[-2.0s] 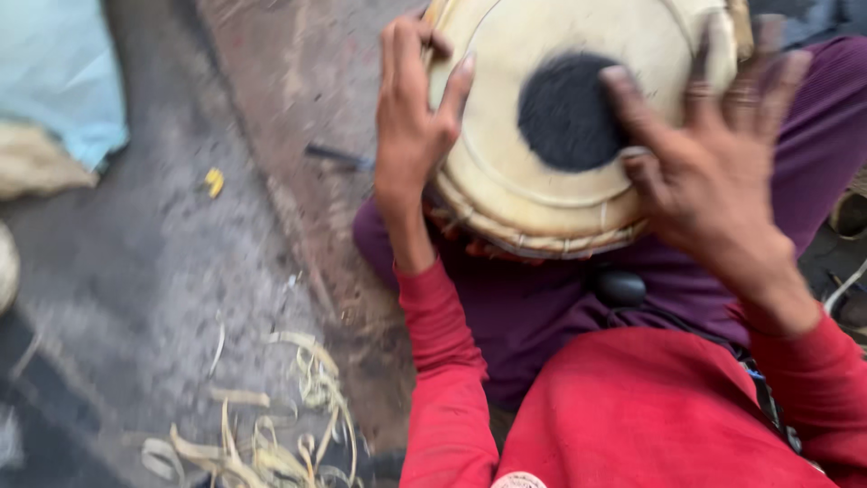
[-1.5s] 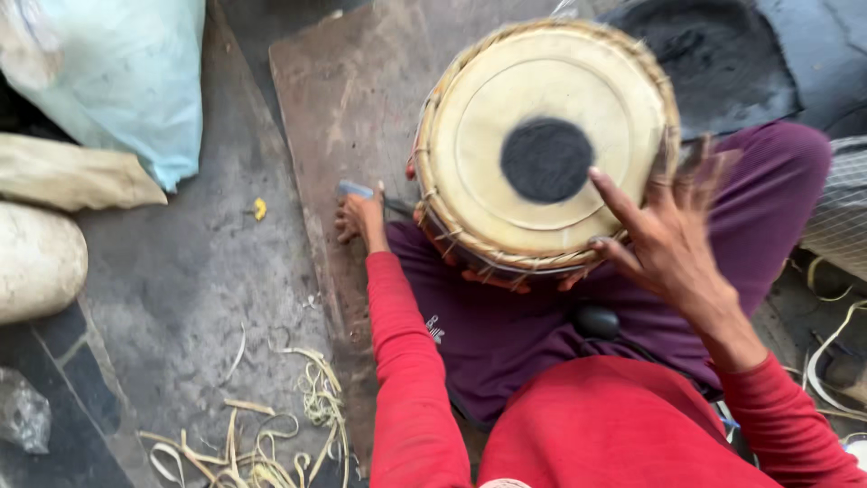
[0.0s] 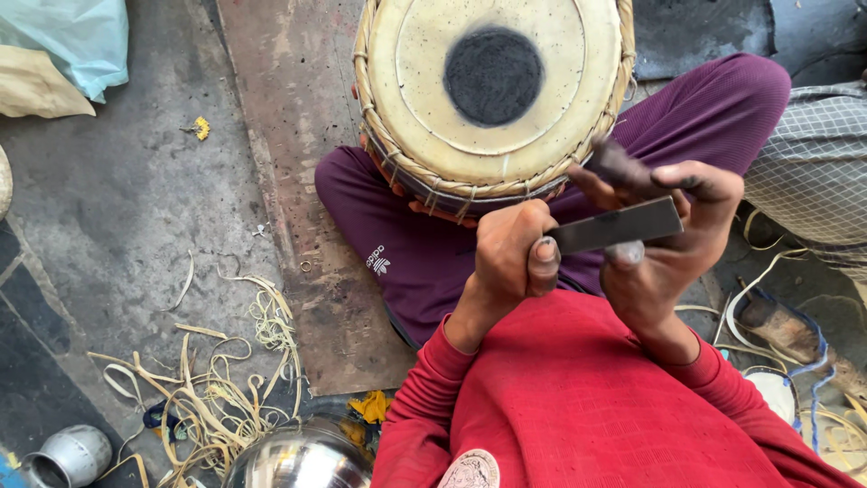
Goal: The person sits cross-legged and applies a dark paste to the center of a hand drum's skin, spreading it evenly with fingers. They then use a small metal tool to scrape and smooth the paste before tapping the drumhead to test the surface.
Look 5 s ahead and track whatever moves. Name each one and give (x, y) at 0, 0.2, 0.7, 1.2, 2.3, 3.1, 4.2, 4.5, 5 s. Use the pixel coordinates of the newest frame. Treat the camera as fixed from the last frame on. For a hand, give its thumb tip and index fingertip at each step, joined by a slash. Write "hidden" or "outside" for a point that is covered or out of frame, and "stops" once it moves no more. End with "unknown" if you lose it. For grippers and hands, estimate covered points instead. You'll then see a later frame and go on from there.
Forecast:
thin flexible metal scraper strip: (610, 228) (608, 217) (608, 199) (615, 189) (647, 194) (668, 200) (525, 68) outside (479, 22)
left hand: (550, 235)/(547, 233) (549, 226)/(550, 225) (549, 200)/(553, 206) (549, 192)/(552, 198) (581, 195)/(578, 198) (606, 196)/(589, 198) (464, 139)/(460, 101) (419, 96)/(426, 53) (420, 144)/(428, 85)
right hand: (622, 249)/(674, 190) (612, 224)/(681, 171) (612, 218)/(656, 114) (644, 198)/(623, 168) (678, 213)/(649, 209) (711, 167)/(691, 158) (598, 90)/(593, 78) (593, 49)/(584, 23) (573, 62)/(545, 49)

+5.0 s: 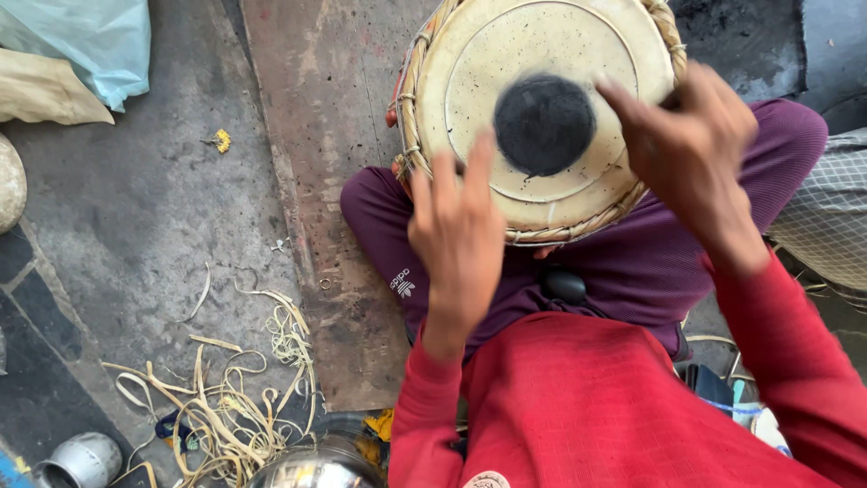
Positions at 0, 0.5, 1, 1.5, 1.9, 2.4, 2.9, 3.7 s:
thin flexible metal scraper strip: (545, 81) (534, 79) (535, 114) (552, 165) (555, 160) (566, 168) (733, 180) (446, 241)
left hand: (470, 192)/(484, 137) (465, 186)/(481, 132) (450, 214)/(467, 156) (469, 225)/(493, 176) (480, 228)/(497, 187) (488, 233)/(504, 197) (647, 253)/(661, 214) (431, 233)/(427, 212)
right hand: (630, 115)/(604, 104) (618, 104)/(595, 97) (617, 102)/(585, 100) (633, 137)/(605, 125) (632, 141)/(604, 128) (643, 162)/(617, 148) (699, 193)/(784, 127) (779, 44)/(801, 40)

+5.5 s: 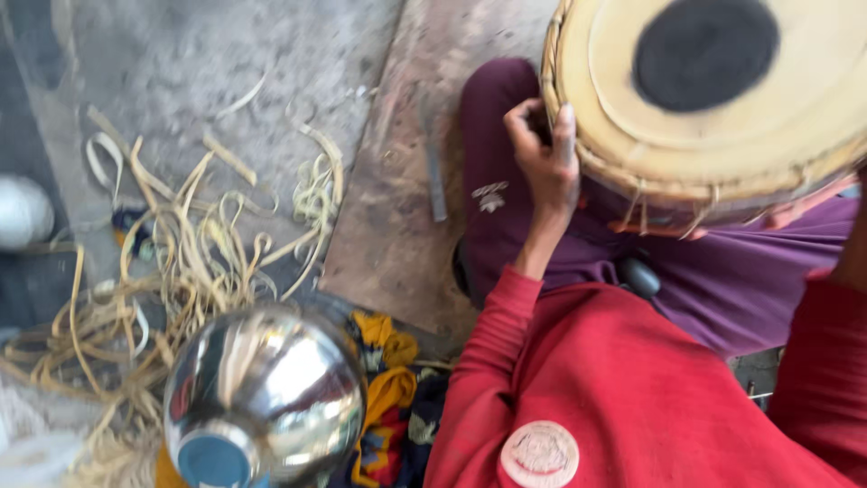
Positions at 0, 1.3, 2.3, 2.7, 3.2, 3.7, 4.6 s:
hand drum with cream skin and black center: (711, 75) outside (852, 99) outside outside stops
left hand: (561, 113)/(543, 106) (666, 153)/(614, 166) (645, 169)/(596, 184) (656, 149)/(611, 165) (652, 154)/(606, 171) stops
right hand: outside/(864, 42) (763, 284)/(800, 224) (728, 197)/(745, 141) (764, 177)/(777, 125) (784, 177)/(794, 125) (742, 160)/(761, 103) (740, 180)/(761, 123)

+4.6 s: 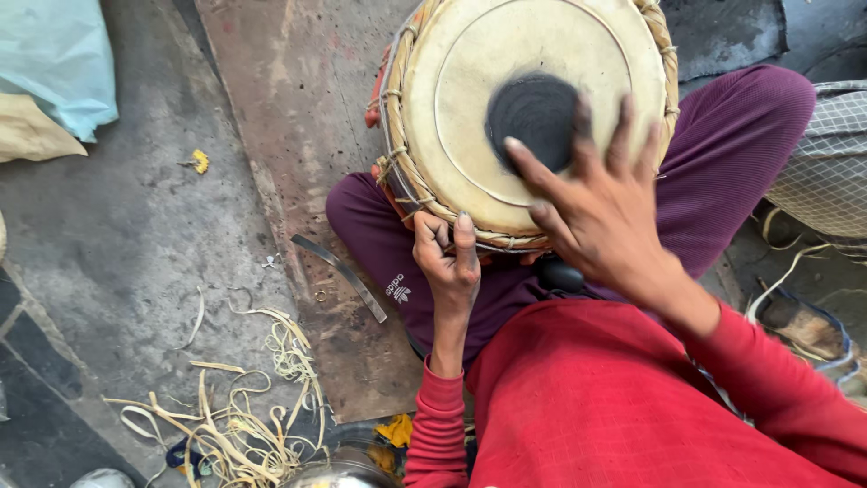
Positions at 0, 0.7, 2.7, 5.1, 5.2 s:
left hand: (463, 216)/(443, 243) (446, 209)/(438, 235) unknown
right hand: (539, 198)/(523, 145) (581, 143)/(591, 84) (549, 142)/(525, 90) (548, 114)/(534, 61) (571, 112)/(570, 50)

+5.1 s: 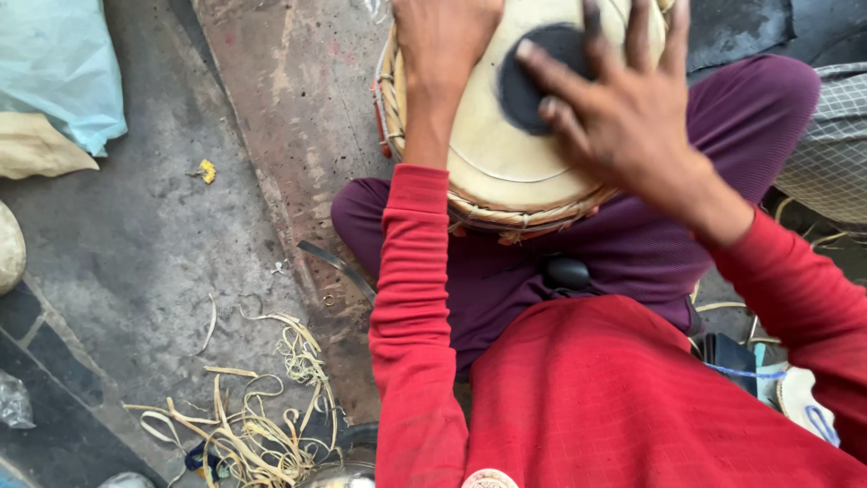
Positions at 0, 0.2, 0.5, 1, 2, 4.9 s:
hand drum with cream skin and black center: hidden hidden hidden (530, 89) (527, 137) (511, 124)
right hand: (549, 116)/(534, 62) (573, 113)/(570, 51) (558, 115)/(543, 63) (556, 113)/(550, 54) (627, 227)/(642, 148) (629, 139)/(653, 107)

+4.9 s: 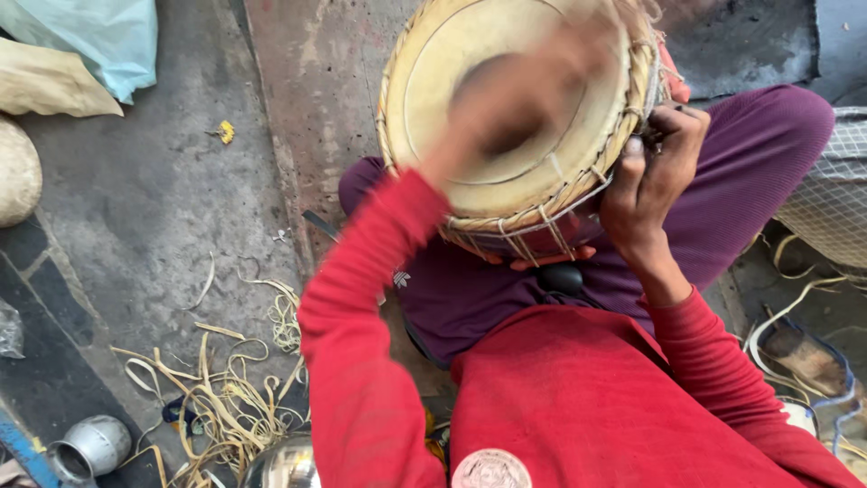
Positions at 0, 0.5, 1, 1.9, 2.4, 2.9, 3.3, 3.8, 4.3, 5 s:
hand drum with cream skin and black center: (522, 115) (531, 113) (537, 118) (530, 109) (529, 118) (528, 111) (527, 118) (503, 102) (527, 124) (534, 102)
left hand: (599, 111)/(633, 80) (534, 54)/(541, 11) (542, 66)/(549, 18) (599, 125)/(620, 79) (587, 139)/(612, 96) (568, 25)/outside (546, 32)/outside (605, 74)/(639, 29) (607, 176)/(631, 152) (616, 246)/(644, 175)
right hand: (634, 143)/(662, 114) (626, 163)/(649, 138) (638, 172)/(661, 147) (624, 168)/(646, 151) (625, 165)/(643, 148) (637, 139)/(653, 118) (639, 136)/(650, 116) (613, 135)/(630, 109) (623, 173)/(645, 146) (590, 238)/(607, 218)

